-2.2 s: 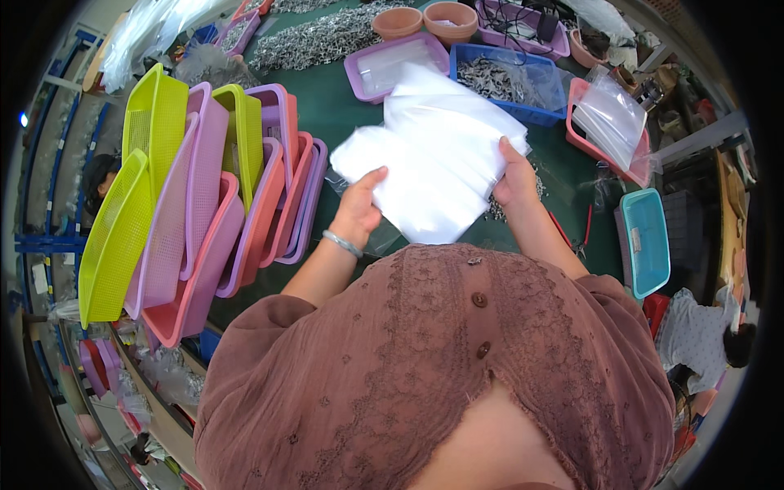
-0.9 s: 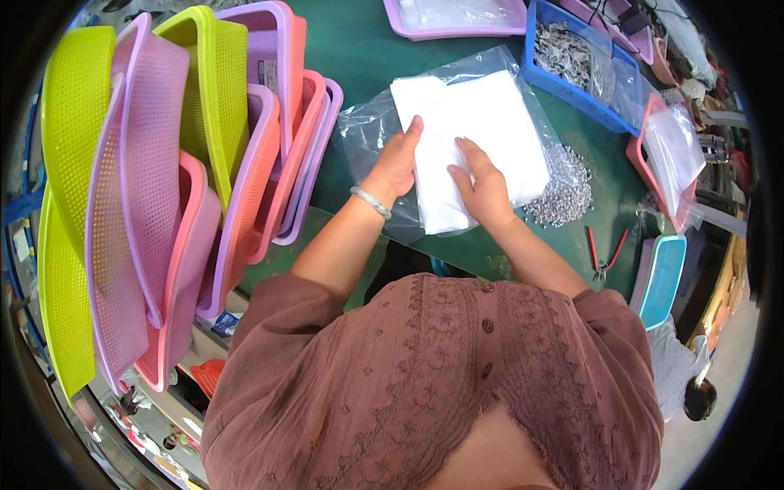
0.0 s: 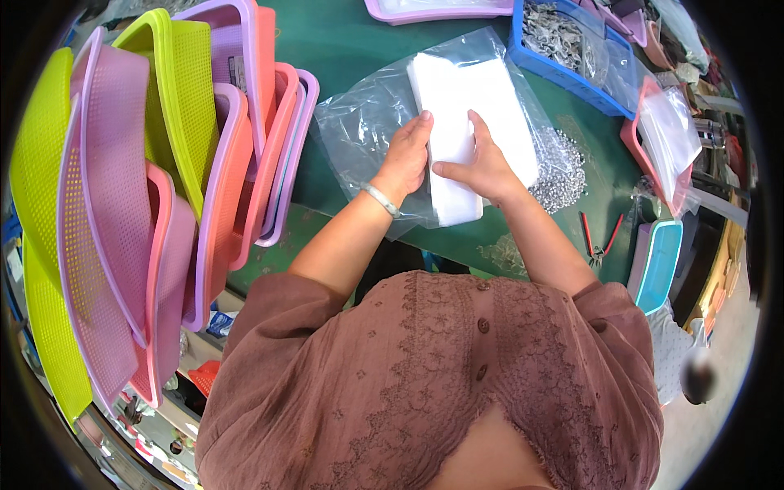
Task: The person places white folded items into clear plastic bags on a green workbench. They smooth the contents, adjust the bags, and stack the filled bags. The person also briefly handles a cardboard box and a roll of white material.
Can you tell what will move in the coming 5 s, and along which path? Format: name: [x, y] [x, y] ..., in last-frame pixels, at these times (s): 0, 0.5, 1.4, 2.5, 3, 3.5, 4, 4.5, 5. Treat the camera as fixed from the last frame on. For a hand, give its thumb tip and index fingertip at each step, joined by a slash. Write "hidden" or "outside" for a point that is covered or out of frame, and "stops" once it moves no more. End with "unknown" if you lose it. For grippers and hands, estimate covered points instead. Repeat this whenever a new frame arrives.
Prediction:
stack of whitish plastic bags: [472, 130] [474, 130] [465, 139] [432, 143] [438, 141] [452, 134] stops
left hand: [425, 111]/[447, 114] [426, 115]/[451, 119] [437, 135]/[442, 125] [376, 148]/[380, 137] [366, 131]/[397, 126] [398, 133]/[420, 132] [409, 143]/[418, 136] [419, 147]/[424, 134] [417, 147]/[423, 134]
right hand: [437, 169]/[474, 117] [438, 166]/[477, 118] [505, 150]/[507, 115] [507, 145]/[507, 115] [427, 176]/[435, 135] [433, 168]/[452, 132] [460, 153]/[456, 137] [434, 167]/[456, 120] [476, 143]/[494, 106]

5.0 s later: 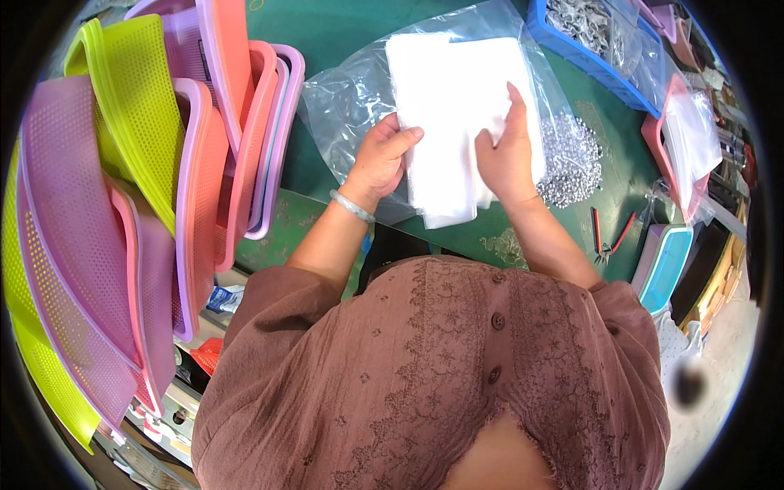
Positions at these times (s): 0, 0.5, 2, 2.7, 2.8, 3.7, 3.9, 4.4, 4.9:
stack of whitish plastic bags: [463, 120] [446, 121] [611, 272] [552, 253] [556, 254] [347, 313] [308, 341] [305, 333] [353, 302]
large clear plastic bag: [361, 105] [361, 105] [361, 105] [361, 105] [361, 105] [361, 105] [361, 105] [445, 111] [451, 104]
left hand: [419, 130]/[426, 115] [392, 141]/[390, 118] unknown
right hand: [486, 129]/[510, 89] [396, 182]/[406, 117] [659, 181]/[646, 50] [592, 286]/[584, 242] [601, 290]/[595, 244] [415, 308]/[382, 269] [359, 322]/[335, 301] [355, 188]/[360, 170] [444, 173]/[444, 166]

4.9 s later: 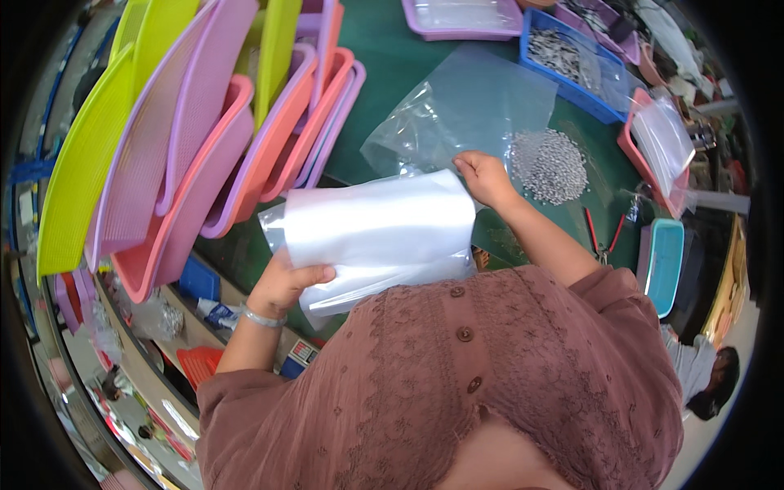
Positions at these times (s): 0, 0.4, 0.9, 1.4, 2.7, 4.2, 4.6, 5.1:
stack of whitish plastic bags: [380, 236] [456, 206] [450, 214] [434, 198] [503, 139] [455, 192] [466, 189] [485, 179]
large clear plastic bag: [463, 116] [500, 114] [491, 116] [463, 120] outside [466, 106] [469, 111] [441, 96]
left hand: [334, 274]/[332, 240] [411, 225]/[419, 206] [423, 219]/[436, 201] [405, 199]/[415, 180] [418, 138]/[421, 68] [408, 203]/[414, 174] [423, 194]/[430, 168] [451, 169]/[463, 155]
right hand: [458, 163]/[457, 162] [502, 165]/[495, 165] [469, 164]/[466, 162] [481, 221]/[476, 222] [621, 83]/[623, 72] [525, 108]/[518, 98] [517, 113]/[530, 112] [483, 97]/[489, 104]

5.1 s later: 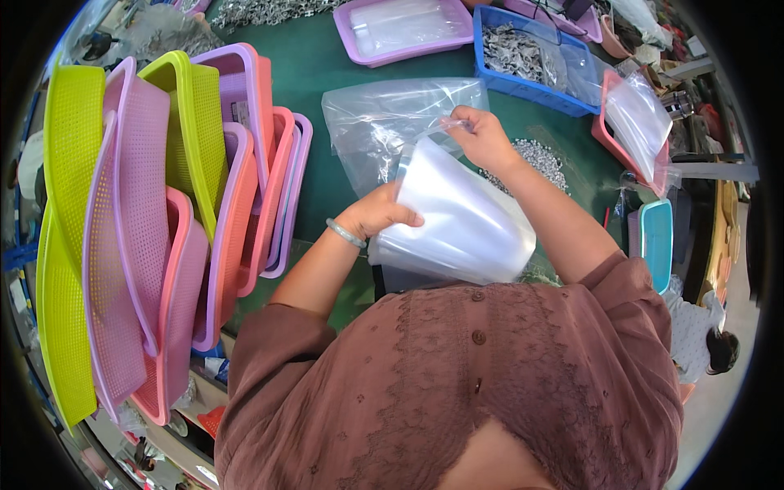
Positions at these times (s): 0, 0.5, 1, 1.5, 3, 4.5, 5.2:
stack of whitish plastic bags: [459, 220] [418, 204] [415, 198] [413, 194] [409, 186] [412, 189] [411, 197]
large clear plastic bag: [398, 122] [420, 118] [410, 113] [399, 106] [401, 104] [393, 116] [392, 128]
left hand: [423, 220]/[432, 197] [381, 199]/[387, 175] [380, 193]/[382, 168] [374, 197]/[377, 167] [370, 177]/[344, 147] [331, 176]/[341, 178] [343, 210]/[359, 203]
right hand: [443, 128]/[451, 133] [456, 164]/[468, 161] [477, 144]/[486, 142] [477, 126]/[465, 131] [463, 165]/[467, 145] [462, 156]/[476, 138] [453, 178]/[446, 164]

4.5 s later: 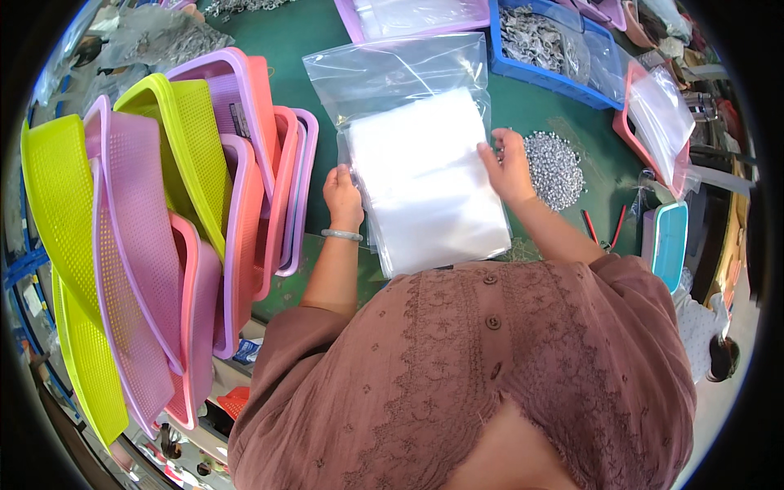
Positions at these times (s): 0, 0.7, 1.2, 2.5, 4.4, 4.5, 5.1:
stack of whitish plastic bags: [425, 181] [423, 191] [423, 195] [432, 205] [422, 196] [421, 193] [414, 194]
large clear plastic bag: [404, 104] [404, 118] [411, 116] [417, 137] [411, 164] [411, 164] [406, 169]
left hand: [341, 166]/[352, 167] [354, 205]/[371, 197] [363, 197]/[358, 188] [343, 183]/[392, 186] [388, 249]/[397, 233] [387, 246]/[396, 232] [355, 227]/[388, 213]
right hand: [477, 150]/[493, 129] [468, 174]/[461, 156] [466, 182]/[454, 163] [486, 207]/[476, 184] [499, 202]/[487, 203] [498, 199]/[486, 200] [434, 227]/[408, 202]

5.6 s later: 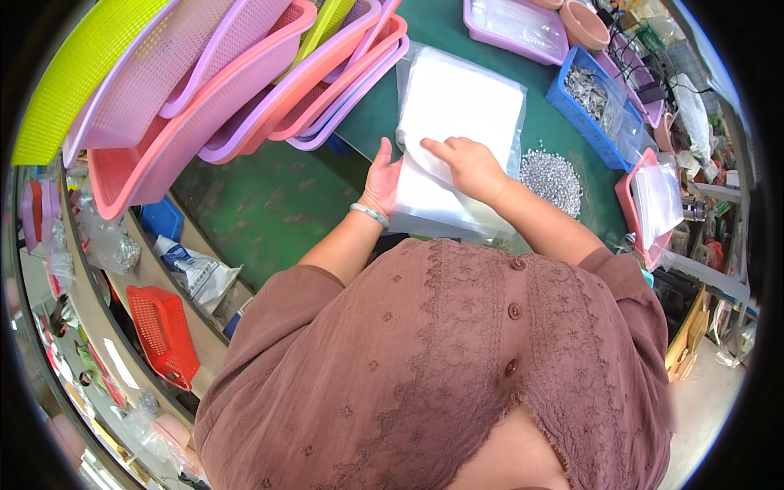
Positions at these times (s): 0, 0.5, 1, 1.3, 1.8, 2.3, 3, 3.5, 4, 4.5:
stack of whitish plastic bags: [456, 137] [455, 142] [453, 149] [453, 149] [454, 153] [453, 153] [454, 152] [453, 150] [453, 150] [451, 157]
large clear plastic bag: [462, 113] [462, 113] [462, 113] [462, 113] [462, 113] [462, 113] [462, 113] [462, 113] [462, 113] [460, 129]
left hand: [383, 139]/[433, 150] [392, 139]/[428, 146] [393, 200]/[411, 209] [395, 188]/[414, 195] [409, 203]/[414, 206] [408, 197]/[414, 198] [387, 172]/[409, 182] [404, 206]/[409, 205] [406, 178]/[418, 182] [407, 194]/[413, 189]
right hand: [454, 164]/[433, 148] [444, 229]/[428, 201] [447, 237]/[425, 205] [445, 248]/[423, 216] [443, 196]/[442, 161] [441, 190]/[436, 157] [456, 230]/[460, 202] [456, 181]/[448, 165] [452, 181]/[452, 174] [487, 220]/[485, 228]

